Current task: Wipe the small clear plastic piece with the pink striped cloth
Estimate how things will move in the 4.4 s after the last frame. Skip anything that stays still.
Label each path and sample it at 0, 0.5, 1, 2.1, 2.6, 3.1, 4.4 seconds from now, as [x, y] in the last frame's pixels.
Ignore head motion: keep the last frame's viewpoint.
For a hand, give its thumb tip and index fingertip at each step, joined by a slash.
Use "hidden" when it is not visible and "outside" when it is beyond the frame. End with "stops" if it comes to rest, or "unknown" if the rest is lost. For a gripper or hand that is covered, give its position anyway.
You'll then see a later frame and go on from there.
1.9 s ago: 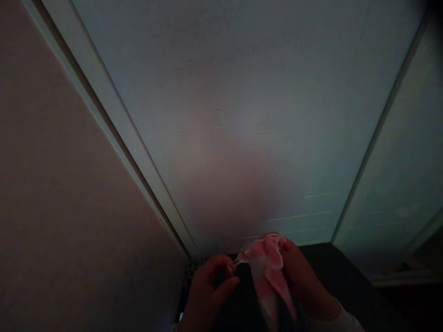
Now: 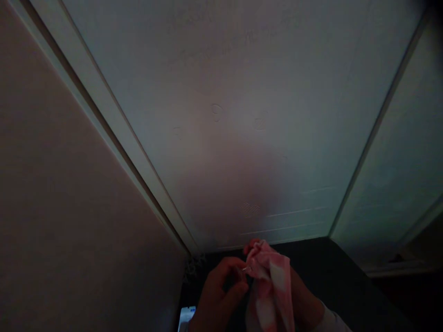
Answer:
pink and white striped cloth: [270, 281] [265, 281] [266, 283] [267, 306] [260, 298] [281, 278] [263, 304]
small clear plastic piece: [244, 271] [243, 273] [247, 269] [244, 282] [241, 277] [275, 254] [247, 284]
left hand: [245, 284]/[246, 272] [235, 285]/[237, 259] [237, 281]/[239, 257] [229, 281]/[239, 263] [226, 263]/[230, 264] [224, 258]/[229, 258] [231, 266]/[238, 259]
right hand: [255, 252]/[254, 256] [248, 272]/[246, 252] [255, 264]/[266, 262] [253, 292]/[244, 285] [252, 284]/[241, 278] [279, 268]/[274, 259] [249, 289]/[245, 282]

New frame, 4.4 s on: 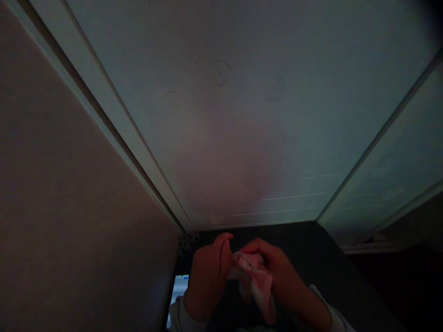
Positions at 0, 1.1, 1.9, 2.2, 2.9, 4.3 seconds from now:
pink and white striped cloth: [256, 280] [254, 282] [241, 274] [232, 270] [245, 266] [243, 260]
small clear plastic piece: [242, 262] [239, 265] [227, 262] [224, 257] [234, 255] [236, 250]
left hand: [226, 245]/[233, 238] [221, 247]/[233, 248] [214, 244]/[225, 250] [212, 243]/[222, 251] [222, 245]/[231, 255] [235, 251]/[232, 253]
right hand: [243, 266]/[239, 260] [240, 264]/[250, 266] [245, 255]/[236, 248] [239, 266]/[230, 252] [239, 260]/[231, 260] [243, 257]/[235, 248]

